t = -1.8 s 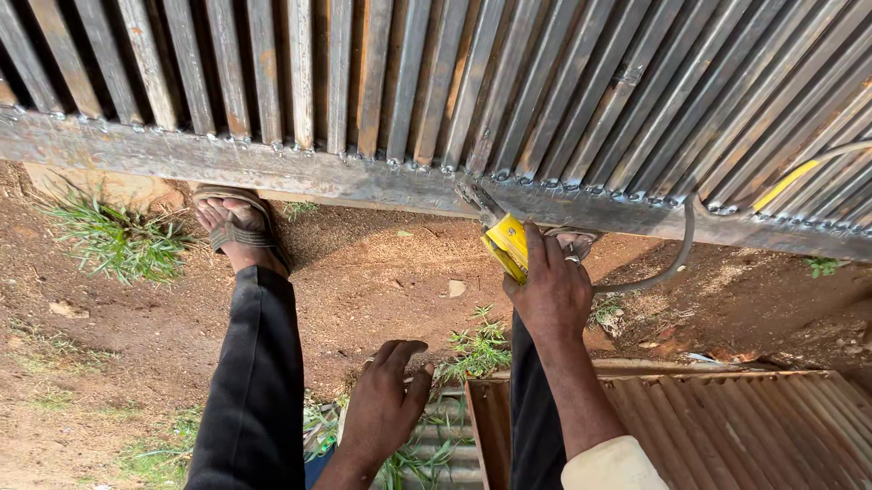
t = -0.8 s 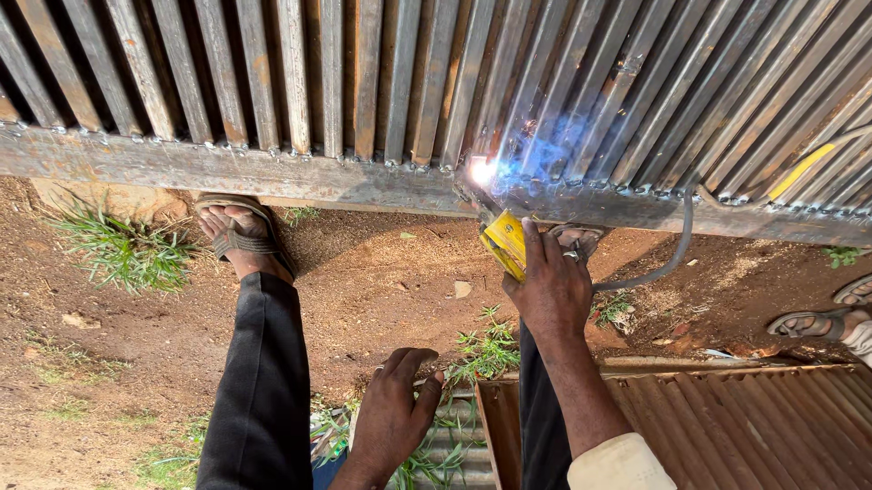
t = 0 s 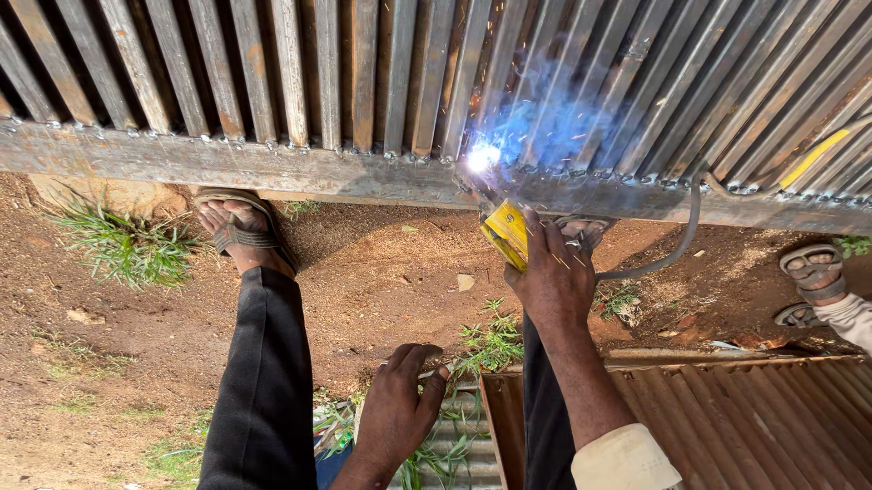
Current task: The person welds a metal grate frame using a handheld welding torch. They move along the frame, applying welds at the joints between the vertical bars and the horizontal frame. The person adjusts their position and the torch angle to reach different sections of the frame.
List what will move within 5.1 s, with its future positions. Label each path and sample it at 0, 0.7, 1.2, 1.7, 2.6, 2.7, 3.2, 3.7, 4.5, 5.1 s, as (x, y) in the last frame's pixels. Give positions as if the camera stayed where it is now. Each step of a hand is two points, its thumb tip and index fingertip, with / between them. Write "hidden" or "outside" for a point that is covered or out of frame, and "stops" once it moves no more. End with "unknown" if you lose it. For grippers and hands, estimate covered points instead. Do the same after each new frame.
yellow welding electrode holder: (503, 225) (486, 223) (491, 219) (489, 215) (486, 214) (486, 213) (507, 225) (492, 221) (489, 225) (852, 355)
left hand: (441, 372)/(436, 352) (441, 370)/(435, 355) (442, 373)/(436, 354) (443, 371)/(438, 354) (445, 370)/(441, 355) (445, 370)/(441, 355) (445, 372)/(440, 354) (448, 376)/(441, 359) (480, 395)/(475, 370) (642, 431)/(596, 349)
right hand: (507, 274)/(535, 207) (495, 273)/(513, 209) (501, 271)/(518, 203) (498, 267)/(518, 201) (495, 266)/(515, 198) (495, 266)/(514, 199) (499, 270)/(512, 213) (482, 264)/(503, 209) (479, 268)/(510, 213) (782, 354)/(788, 331)

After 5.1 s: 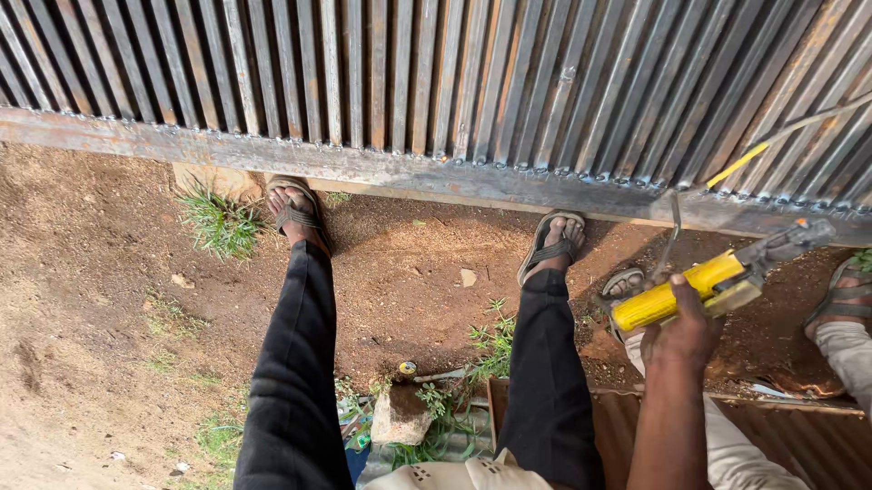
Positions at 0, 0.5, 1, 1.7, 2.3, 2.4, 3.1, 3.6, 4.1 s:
yellow welding electrode holder: (715, 279) (764, 333) (844, 349) (636, 445) outside outside outside outside (530, 373)
thin welding rod: hidden outside (615, 328) (27, 463) hidden hidden outside (490, 170) (436, 213)
left hand: (437, 208)/(430, 181) (621, 317)/(579, 232) (602, 385)/(597, 363) (139, 484)/(153, 398) unknown
right hand: (660, 280)/(674, 268) (723, 344)/(731, 326) (767, 393)/(802, 378) outside/(590, 438) outside outside outside outside/(642, 467) (497, 389)/(507, 350)

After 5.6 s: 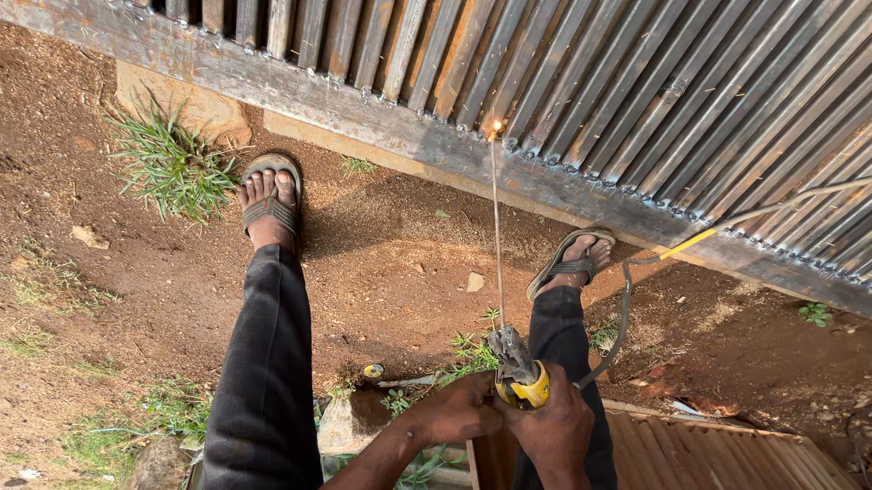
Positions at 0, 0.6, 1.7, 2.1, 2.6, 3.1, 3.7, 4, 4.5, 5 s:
yellow welding electrode holder: (519, 374) (517, 373) (517, 367) (516, 366) (515, 364) (507, 362) (507, 358) stops
thin welding rod: (497, 231) (495, 236) (494, 231) (493, 229) (491, 227) (477, 223) (477, 223) stops
left hand: (496, 423)/(525, 393) (494, 422)/(520, 390) (492, 417)/(513, 388) (492, 415)/(518, 387) (490, 412)/(514, 387) (501, 401)/(513, 372) (504, 398)/(516, 369) (500, 399)/(510, 371) (500, 398)/(511, 366) (498, 394)/(506, 362)
right hand: (496, 399)/(538, 367) (494, 398)/(537, 363) (494, 394)/(534, 361) (493, 392)/(532, 359) (492, 390)/(532, 358) (491, 383)/(528, 350) (490, 385)/(527, 348) (490, 384)/(526, 348) (485, 382)/(524, 346) (484, 380)/(523, 345)

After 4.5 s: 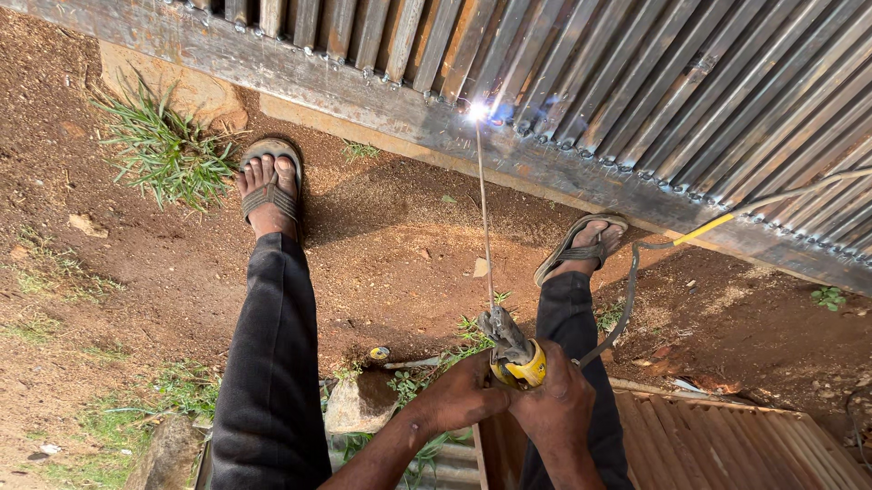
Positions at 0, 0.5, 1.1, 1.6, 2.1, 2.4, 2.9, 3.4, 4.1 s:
yellow welding electrode holder: (515, 351) (515, 350) (506, 342) (503, 341) (499, 338) (499, 337) stops
thin welding rod: (485, 212) (484, 209) (467, 201) (463, 199) (461, 197) (461, 197) (461, 195) stops
left hand: (511, 400)/(521, 365) (509, 397)/(517, 361) (503, 386)/(511, 355) (497, 387)/(512, 354) (500, 381)/(515, 351) (496, 383)/(510, 354) (493, 380)/(512, 349) (496, 379)/(506, 348) (490, 374)/(509, 341)
right hand: (494, 380)/(535, 344) (493, 377)/(533, 343) (486, 367)/(521, 331) (488, 366)/(519, 329) (489, 365)/(517, 328) (483, 367)/(519, 326) (481, 364)/(517, 326) (482, 362)/(518, 321) (477, 358)/(514, 319)

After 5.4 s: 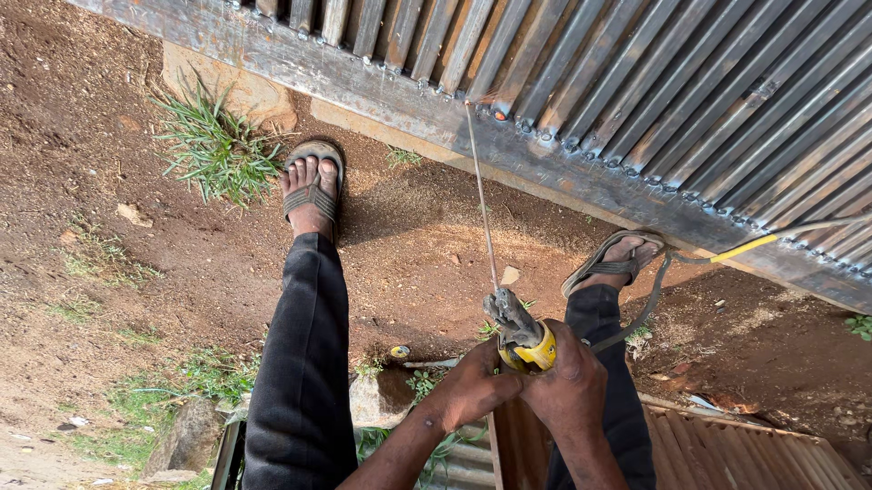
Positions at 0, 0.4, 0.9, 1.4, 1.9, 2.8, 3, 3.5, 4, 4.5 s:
yellow welding electrode holder: (523, 335) (524, 335) (524, 334) (525, 334) (525, 332) (507, 317) stops
thin welding rod: (482, 196) (482, 198) (485, 197) (488, 197) (489, 194) (461, 181) (460, 183) (464, 184) stops
left hand: (518, 384)/(532, 350) (520, 381)/(531, 347) (520, 383)/(529, 348) (519, 382)/(529, 345) (521, 382)/(528, 344) (508, 362)/(518, 332) stops
right hand: (505, 365)/(542, 327) (506, 362)/(542, 328) (508, 363)/(543, 326) (505, 362)/(542, 324) (502, 363)/(543, 326) (486, 349)/(525, 306) stops

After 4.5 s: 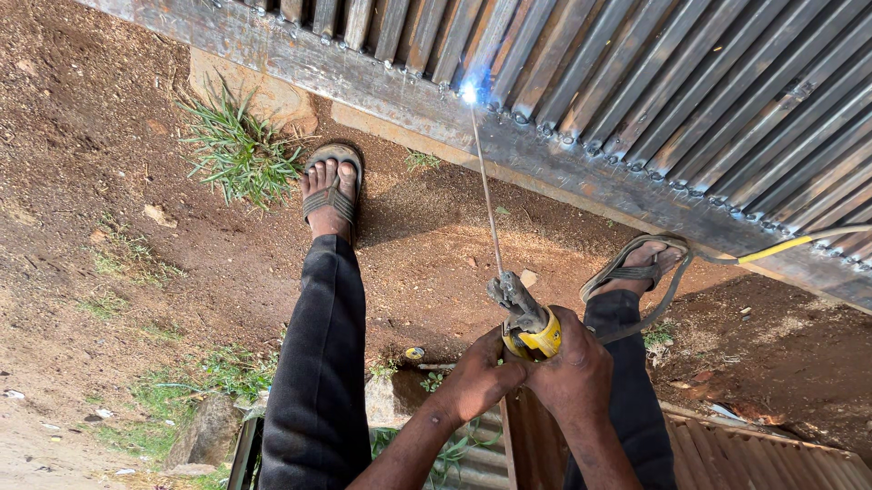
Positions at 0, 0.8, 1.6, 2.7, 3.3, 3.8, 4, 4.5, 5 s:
yellow welding electrode holder: (527, 323) (508, 311) (499, 303) (502, 302) (504, 301) (504, 301) (504, 302) (484, 285) (481, 281)
thin welding rod: (486, 186) (459, 177) (451, 172) (455, 174) (460, 172) (459, 172) (459, 173) (430, 157) (427, 156)
left hand: (523, 371)/(536, 336) (507, 363)/(521, 322) (501, 351)/(507, 313) (505, 350)/(506, 313) (504, 352)/(514, 313) (503, 352)/(512, 311) (502, 353)/(513, 310) (484, 336)/(486, 294) (479, 334)/(483, 284)
right hand: (505, 351)/(546, 311) (493, 339)/(532, 298) (489, 332)/(523, 291) (488, 333)/(524, 291) (495, 330)/(527, 290) (497, 329)/(528, 289) (495, 331)/(527, 290) (467, 323)/(507, 274) (462, 320)/(503, 270)

